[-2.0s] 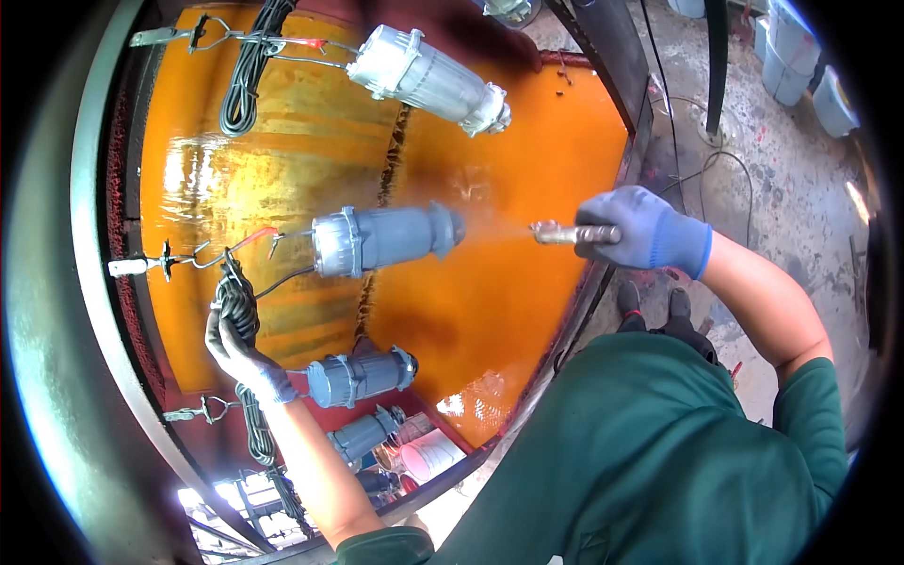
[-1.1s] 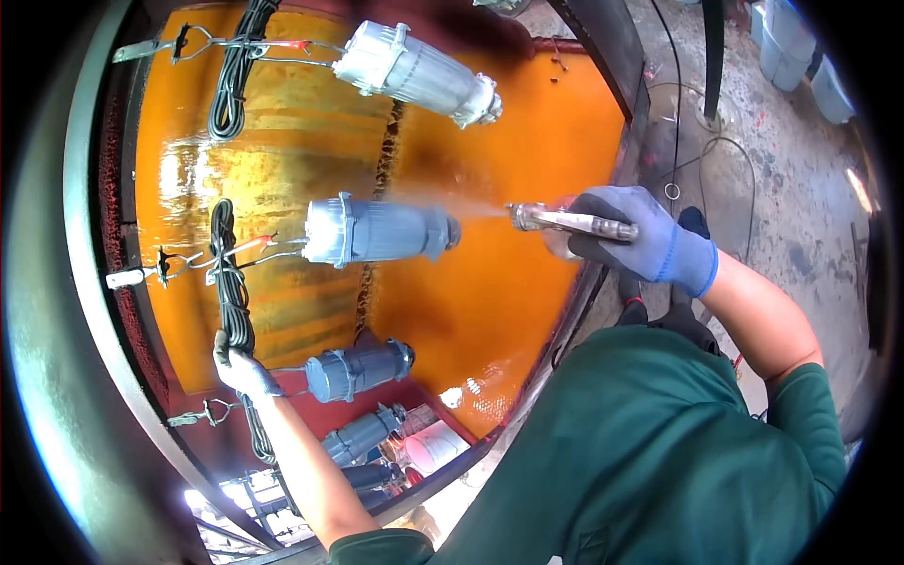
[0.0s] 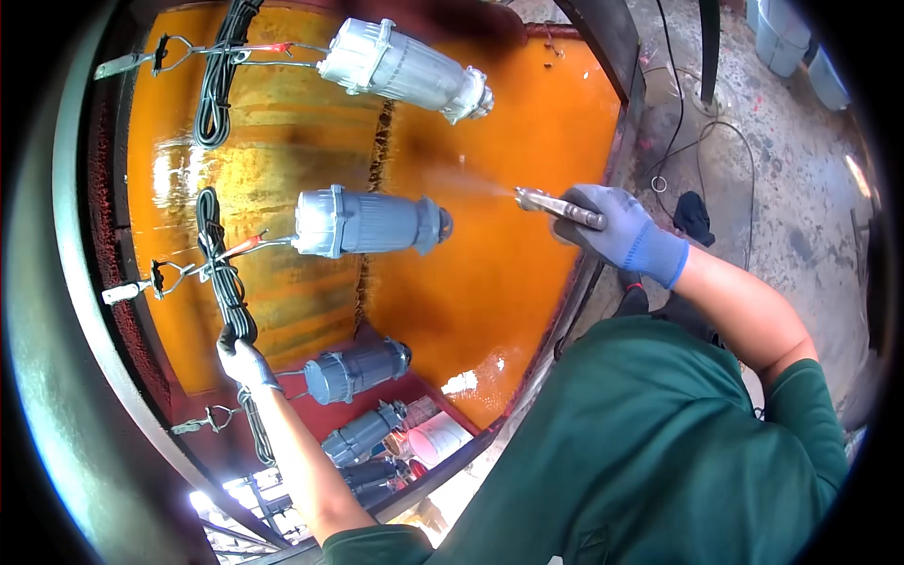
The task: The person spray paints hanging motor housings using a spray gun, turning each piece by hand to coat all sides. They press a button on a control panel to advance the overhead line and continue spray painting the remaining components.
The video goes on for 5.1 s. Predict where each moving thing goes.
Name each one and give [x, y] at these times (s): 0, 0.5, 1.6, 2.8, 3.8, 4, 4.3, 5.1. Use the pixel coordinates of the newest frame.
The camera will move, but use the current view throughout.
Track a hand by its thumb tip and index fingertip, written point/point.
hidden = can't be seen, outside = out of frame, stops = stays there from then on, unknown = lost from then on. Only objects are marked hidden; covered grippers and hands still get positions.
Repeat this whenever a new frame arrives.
metal spray gun: [561, 209] [551, 252] [553, 258] [538, 265] [538, 222] [520, 196] [513, 235] [333, 156]
blue-grey motor housing with coiled cord: [367, 223] [366, 227] [373, 239] [431, 169] [347, 252] [336, 263] [244, 355] [272, 335]
left hand: [238, 342]/[228, 325] [241, 330]/[219, 318] [220, 192]/[204, 182] [219, 291]/[203, 277] [225, 348]/[228, 342] [222, 352]/[219, 346] [214, 352]/[212, 330] [239, 354]/[229, 347]
right hand: [563, 239]/[568, 227] [554, 252]/[558, 245] [560, 278]/[567, 264] [543, 272]/[547, 265] [546, 245]/[549, 235] [533, 229]/[539, 218] [525, 252]/[528, 236] [348, 193]/[361, 169]

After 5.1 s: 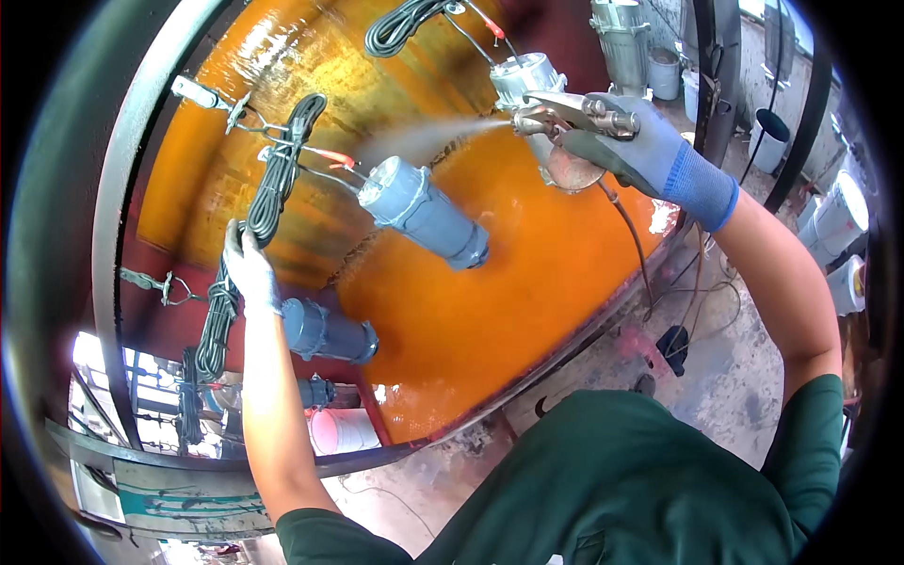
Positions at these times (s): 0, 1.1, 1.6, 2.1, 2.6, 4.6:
metal spray gun: [568, 124] [560, 110] [568, 133] [527, 178] [524, 178] [456, 91]
blue-grey motor housing with coiled cord: [421, 212] [382, 236] [382, 236] [364, 253] [358, 264] [376, 238]
left hand: [247, 232]/[238, 220] [493, 490]/[493, 494] [464, 423]/[460, 421] [257, 280]/[247, 266] [237, 276]/[237, 257] [250, 257]/[238, 244]
right hand: [568, 157]/[569, 149] [568, 136]/[561, 127] [572, 164]/[567, 150] [533, 184]/[523, 173] [529, 206]/[523, 187] [467, 97]/[462, 92]

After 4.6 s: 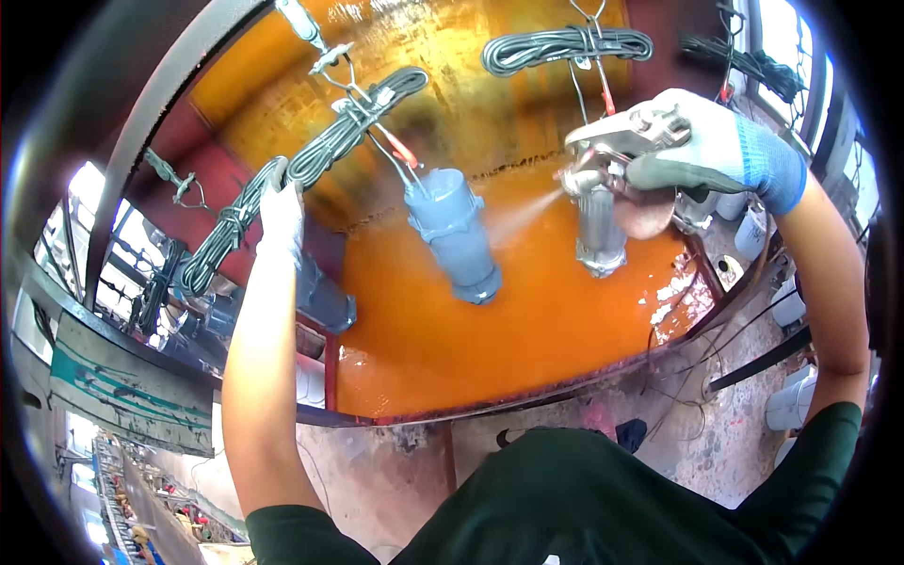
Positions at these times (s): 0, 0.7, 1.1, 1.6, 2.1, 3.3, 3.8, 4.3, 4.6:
metal spray gun: [619, 153] [526, 103] [599, 164] [650, 221] [612, 338] [580, 170] [475, 182] [492, 308] [538, 248]
blue-grey motor housing with coiled cord: [452, 233] [438, 249] [438, 249] [438, 249] [440, 258] [421, 235] [389, 264] [363, 272] [368, 250]
left hand: [298, 179]/[292, 160] [443, 504]/[440, 503] [445, 519]/[445, 519] [374, 282]/[370, 267] [482, 80]/[469, 77] [320, 212]/[327, 182] [327, 196]/[337, 171] [320, 199]/[330, 176] [270, 209]/[281, 200]
right hand: [631, 167]/[619, 154] [528, 113]/[517, 109] [605, 180]/[581, 160] [649, 243]/[641, 232] [615, 358]/[612, 352] [583, 206]/[579, 195] [484, 223]/[494, 200] [503, 336]/[505, 319] [546, 273]/[521, 235]

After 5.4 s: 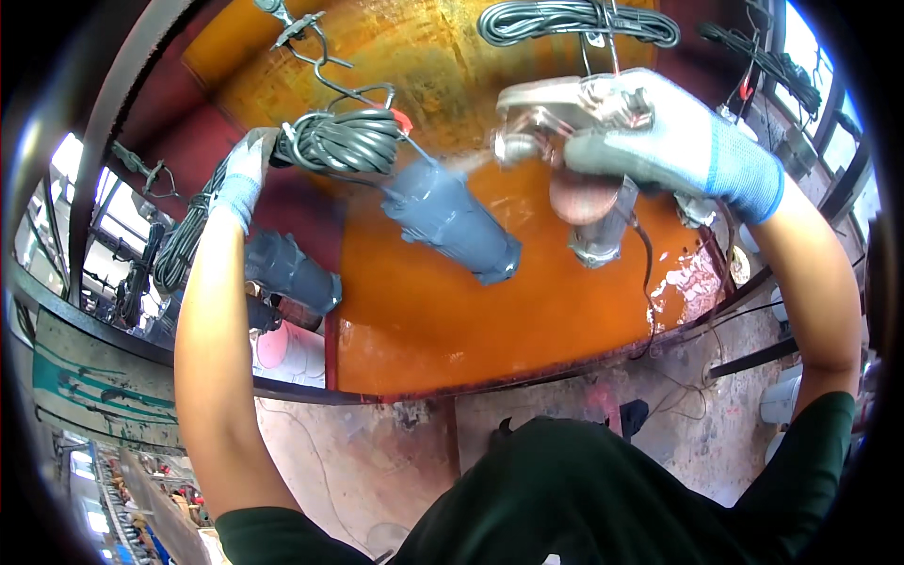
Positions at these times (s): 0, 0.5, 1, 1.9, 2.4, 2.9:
metal spray gun: [568, 127] [623, 207] [587, 312] [590, 345] [591, 261] [609, 326]
blue-grey motor housing with coiled cord: [446, 220] [431, 226] [445, 227] [483, 255] [448, 230] [451, 230]
left hand: [272, 139]/[278, 138] [263, 131]/[270, 136] [288, 117]/[277, 86] [289, 176]/[299, 136] [235, 204]/[242, 181] [252, 217]/[242, 209]
right hand: [582, 167]/[575, 152] [631, 239]/[619, 226] [587, 323]/[583, 315] [596, 350]/[596, 342] [592, 287]/[591, 277] [619, 335]/[620, 321]

